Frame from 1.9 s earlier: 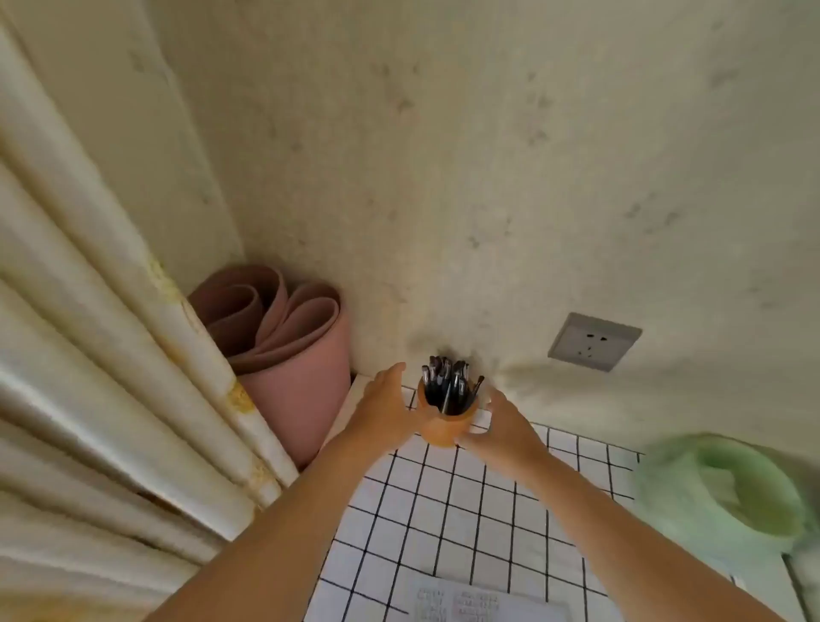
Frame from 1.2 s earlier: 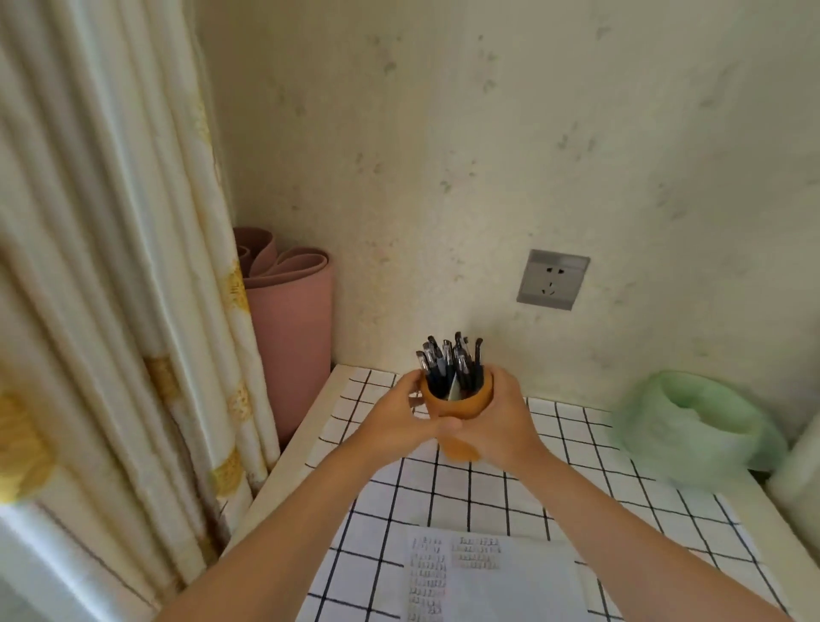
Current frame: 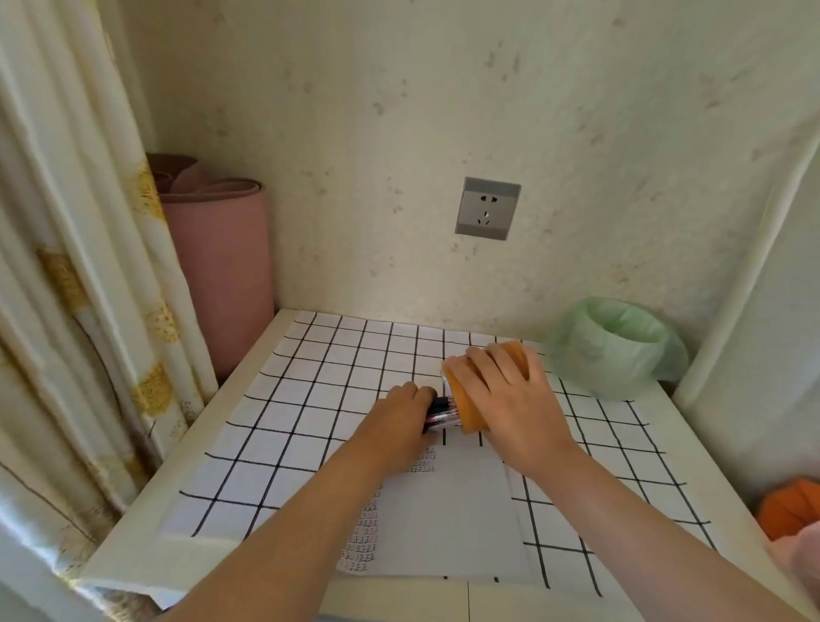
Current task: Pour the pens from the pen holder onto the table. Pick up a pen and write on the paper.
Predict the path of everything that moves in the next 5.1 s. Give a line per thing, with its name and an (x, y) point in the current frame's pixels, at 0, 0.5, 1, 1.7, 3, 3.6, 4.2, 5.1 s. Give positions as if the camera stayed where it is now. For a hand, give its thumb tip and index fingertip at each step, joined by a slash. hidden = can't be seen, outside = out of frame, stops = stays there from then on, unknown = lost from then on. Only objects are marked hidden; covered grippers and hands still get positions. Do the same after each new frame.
orange pen holder: (487, 385) (562, 381) (550, 373) (401, 334) (358, 311) stops
bunch of pens: (438, 413) (451, 418) (468, 425) (426, 426) (433, 428) (427, 411) (468, 405) (331, 420)
white sheet of paper with writing: (436, 513) (436, 513) (436, 513) (436, 513) (436, 513) (452, 537) (478, 502) (478, 502)
left hand: (436, 429)/(435, 397) (449, 444)/(438, 384) (486, 441)/(461, 374) (389, 328)/(381, 301) (426, 415)/(421, 405) (447, 560)/(469, 464) (470, 441)/(475, 405) (325, 438)/(331, 408)
right hand: (501, 412)/(461, 364) (585, 418)/(541, 356) (528, 416)/(564, 339) (378, 347)/(413, 299) (455, 445)/(443, 372) (467, 426)/(457, 402) (487, 412)/(482, 401) (342, 418)/(336, 411)

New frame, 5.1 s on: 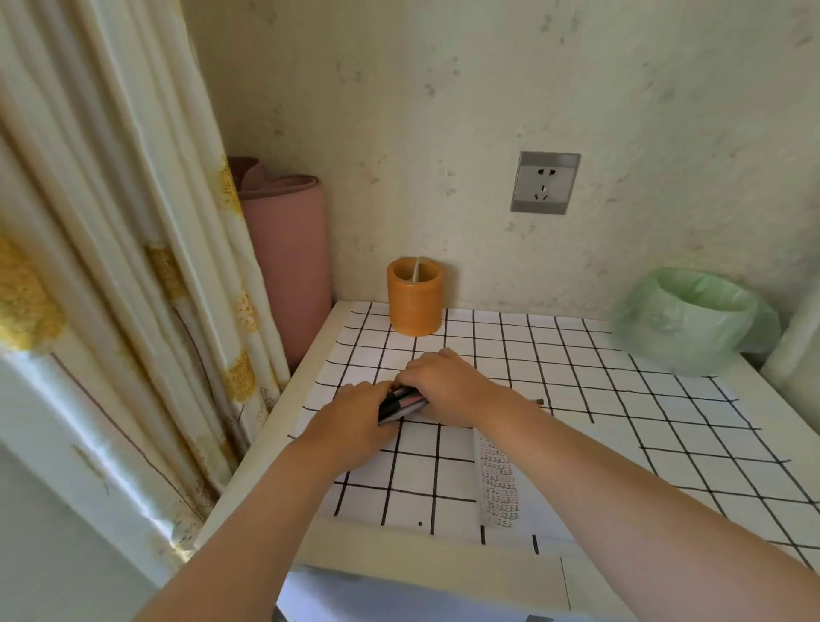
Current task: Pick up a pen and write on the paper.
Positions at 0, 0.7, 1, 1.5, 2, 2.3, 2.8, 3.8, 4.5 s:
bunch of pens: (401, 403) (402, 405) (390, 412) (395, 415) (384, 411) stops
red pen with black grip: hidden (460, 400) (495, 366) (432, 374) (531, 403) (561, 433) (555, 408) (538, 407) (563, 417)
clear pen cap with black clip: hidden hidden (443, 371) (416, 370) (508, 399) (528, 427) (523, 402) (504, 402) (491, 433)
left hand: (398, 420)/(400, 391) (414, 439)/(378, 371) (397, 446)/(356, 379) (409, 448)/(381, 379) (515, 451)/(503, 391) (520, 493)/(508, 413) (537, 411)/(534, 388) (509, 408)/(513, 408) (493, 437)/(489, 424)
right hand: (412, 401)/(406, 394) (468, 402)/(441, 393) (464, 373)/(444, 369) (436, 384)/(418, 376) (511, 409)/(500, 391) (546, 434)/(548, 446) (534, 407)/(527, 403) (515, 402)/(520, 410) (554, 398)/(525, 375)

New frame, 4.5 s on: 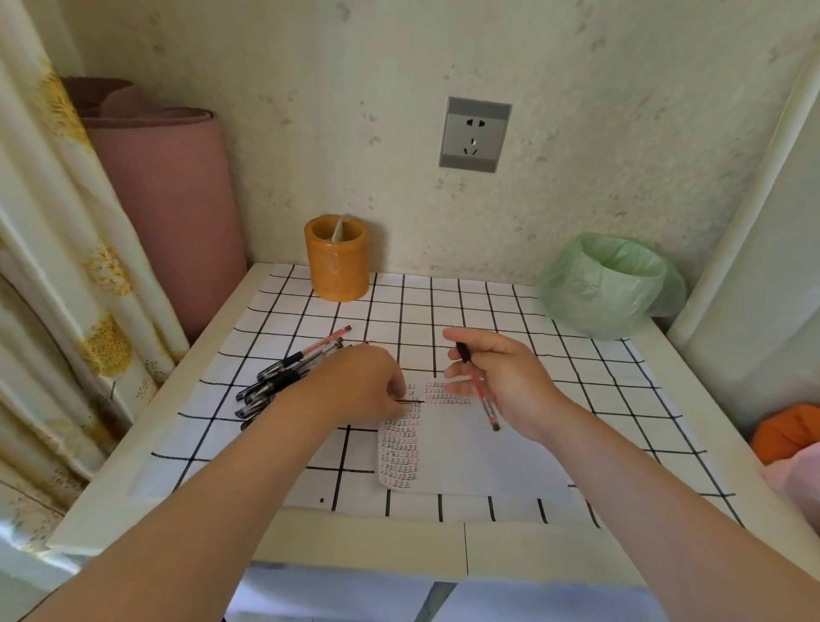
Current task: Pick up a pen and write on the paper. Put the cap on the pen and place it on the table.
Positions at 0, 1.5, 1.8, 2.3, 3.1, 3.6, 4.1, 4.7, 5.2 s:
red pen with black grip: (478, 383) (481, 390) (475, 391) (473, 396) (473, 397) (473, 398) (487, 380) (462, 383) (438, 373)
clear pen cap with black clip: (407, 401) (402, 402) (397, 404) (398, 403) (398, 404) (398, 403) (398, 403) (389, 402) (376, 371)
left hand: (408, 406)/(406, 393) (422, 440)/(430, 387) (421, 439)/(428, 384) (420, 441)/(427, 386) (419, 440)/(427, 386) (420, 441)/(426, 387) (420, 442)/(428, 387) (397, 405)/(396, 397) (383, 377)/(390, 368)
right hand: (471, 364)/(443, 341) (433, 401)/(443, 400) (427, 407)/(439, 405) (428, 410)/(440, 408) (427, 412)/(440, 410) (427, 413)/(437, 412) (435, 394)/(443, 394) (456, 353)/(440, 336) (431, 370)/(417, 368)

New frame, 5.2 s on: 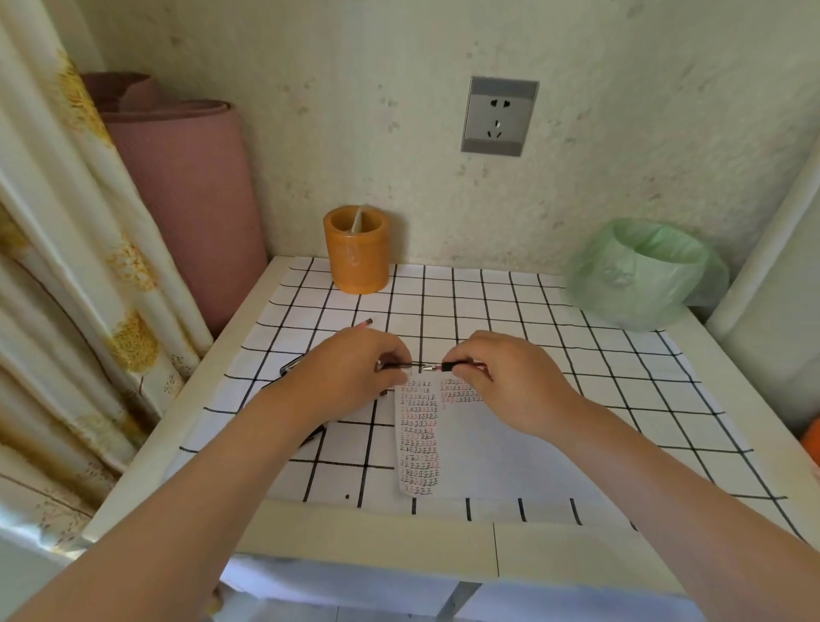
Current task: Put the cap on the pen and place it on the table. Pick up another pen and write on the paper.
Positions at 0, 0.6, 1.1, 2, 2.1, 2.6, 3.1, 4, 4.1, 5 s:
red pen with black grip: (464, 367) (460, 357) (465, 355) (482, 373) (474, 368) (518, 317) stops
clear pen cap with black clip: (400, 365) (410, 354) (421, 360) (450, 383) (444, 373) (495, 287) (513, 293) stops
red pen with black grip: (363, 324) (363, 324) (363, 324) (363, 324) (363, 324) (363, 324) (363, 324) (260, 356) (256, 357) (348, 341)
clear pen cap with black clip: (293, 365) (293, 365) (293, 365) (293, 365) (293, 365) (293, 365) (293, 365) hidden hidden (370, 328)
left hand: (407, 371)/(414, 362) (401, 349)/(409, 349) (411, 350)/(419, 357) (463, 377)/(460, 402) (456, 362)/(452, 382) (468, 342)/(457, 306) (484, 418)/(478, 359) (303, 352)/(308, 351) (303, 350)/(309, 349) (373, 329)/(375, 327)
right hand: (456, 364)/(441, 361) (453, 355)/(439, 354) (458, 356)/(448, 355) (433, 391)/(481, 395) (436, 388)/(459, 376) (537, 337)/(529, 337) (521, 328)/(527, 321) (347, 347)/(324, 330) (348, 346)/(324, 327) (382, 328)/(383, 331)

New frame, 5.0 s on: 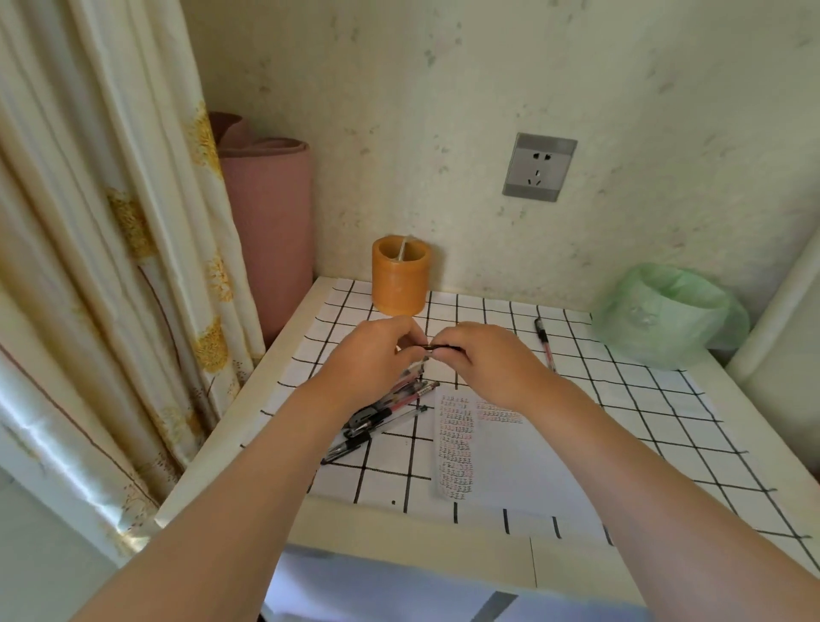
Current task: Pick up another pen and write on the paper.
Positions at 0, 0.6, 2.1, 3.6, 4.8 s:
red pen with black grip: (455, 350) (536, 375) (550, 401) (542, 407) (560, 391)
clear pen cap with black clip: (422, 348) (472, 370) (461, 425) stops
left hand: (423, 349)/(425, 347) (473, 375)/(472, 375) (485, 449)/(491, 400) (483, 450)/(493, 402) (477, 443)/(487, 395)
right hand: (431, 348)/(429, 351) (476, 373)/(473, 379) (498, 422)/(507, 419) (495, 426)/(506, 423) (507, 396)/(510, 391)

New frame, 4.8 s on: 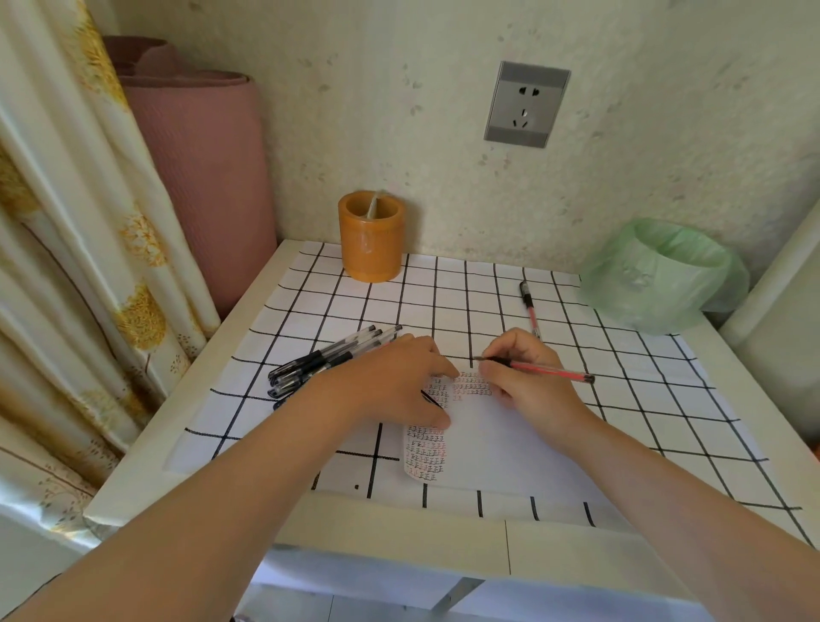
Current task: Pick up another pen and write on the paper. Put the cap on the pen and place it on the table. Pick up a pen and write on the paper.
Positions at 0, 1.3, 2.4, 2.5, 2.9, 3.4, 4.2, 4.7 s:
red pen with black grip: (536, 368) (485, 338) (477, 352) (480, 359) (493, 369) (476, 327) (556, 313) (549, 316)
clear pen cap with black clip: (430, 399) (428, 348) (448, 356) (449, 367) (461, 384) (440, 306) (543, 290) (536, 290)
left hand: (451, 419)/(463, 366) (430, 319)/(427, 336) (449, 346)/(453, 349) (453, 365)/(456, 358) (479, 375)/(468, 395) (436, 301)/(433, 293) (498, 402)/(496, 350) (370, 349)/(371, 338)
right hand: (484, 367)/(487, 363) (473, 333)/(456, 329) (469, 348)/(464, 356) (458, 365)/(471, 372) (445, 382)/(502, 385) (494, 341)/(487, 338) (557, 316)/(557, 332) (420, 338)/(403, 332)

